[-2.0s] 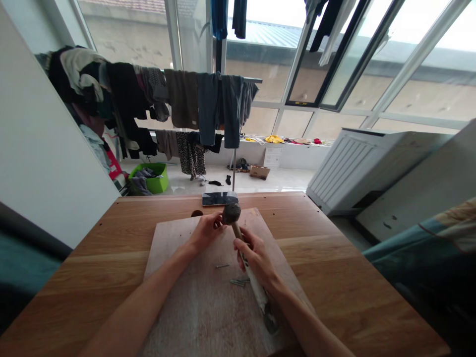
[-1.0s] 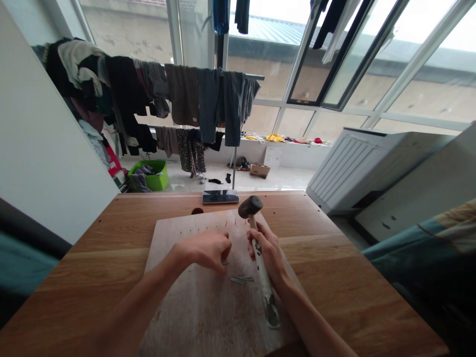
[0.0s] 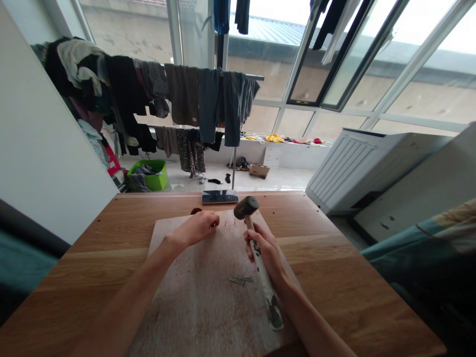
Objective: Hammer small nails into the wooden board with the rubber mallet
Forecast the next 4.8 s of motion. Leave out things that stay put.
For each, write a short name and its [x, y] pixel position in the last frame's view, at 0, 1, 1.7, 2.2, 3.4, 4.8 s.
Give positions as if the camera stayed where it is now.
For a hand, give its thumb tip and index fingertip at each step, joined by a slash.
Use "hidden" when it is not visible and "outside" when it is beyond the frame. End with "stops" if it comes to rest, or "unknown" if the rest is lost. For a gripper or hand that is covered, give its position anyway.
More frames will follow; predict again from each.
rubber mallet: [257, 254] [242, 258] [249, 254] [256, 252] [255, 253] [247, 251]
left hand: [212, 227]/[216, 230] [213, 227]/[217, 227] [220, 233]/[217, 229] [242, 283]/[245, 281] [210, 225]/[207, 224] [210, 230]/[209, 224]
right hand: [248, 229]/[247, 235] [230, 243]/[223, 230] [239, 235]/[233, 228] [248, 229]/[243, 228] [246, 231]/[240, 225] [240, 228]/[236, 227]

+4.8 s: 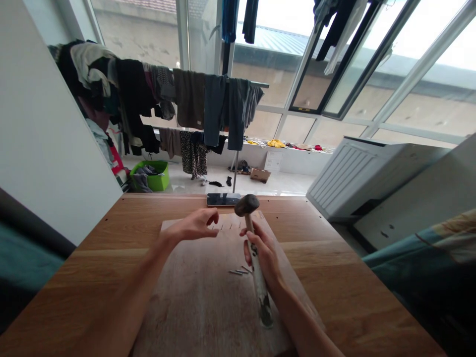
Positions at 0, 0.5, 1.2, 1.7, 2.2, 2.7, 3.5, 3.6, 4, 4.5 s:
rubber mallet: [254, 254] [259, 252] [252, 256] [236, 264] [229, 266] [234, 263] [252, 256] [252, 254] [246, 257] [228, 264]
small metal nail: hidden hidden [237, 270] hidden hidden hidden hidden [222, 238] [195, 230] [195, 231]
left hand: [217, 232]/[216, 226] [245, 278]/[244, 278] [206, 225]/[209, 221] [204, 229]/[207, 229] [199, 233]/[204, 228] [204, 231]/[206, 220] [230, 264]/[237, 265] [214, 244]/[223, 247] [194, 229]/[198, 228] [195, 231]/[200, 225]
right hand: [247, 231]/[243, 230] [254, 228]/[250, 225] [245, 232]/[241, 233] [224, 248]/[221, 232] [216, 254]/[214, 235] [223, 249]/[220, 231] [244, 235]/[244, 226] [243, 235]/[242, 226] [238, 239]/[237, 229] [215, 248]/[214, 231]

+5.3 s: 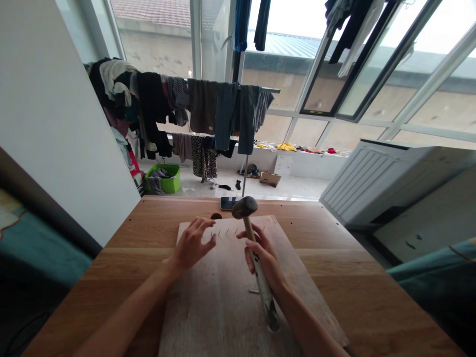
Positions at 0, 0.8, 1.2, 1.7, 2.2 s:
rubber mallet: [256, 258] [262, 254] [258, 257] [250, 261] [222, 271]
small metal nail: [254, 292] [215, 249] [201, 234] [203, 233] hidden
left hand: [213, 233]/[217, 227] [221, 263]/[225, 269] [191, 237]/[200, 239] [201, 235]/[204, 229] [197, 237]/[201, 229]
right hand: [247, 239]/[244, 227] [254, 235]/[255, 226] [250, 238]/[250, 229] [239, 245]/[238, 233] [210, 263]/[207, 243]

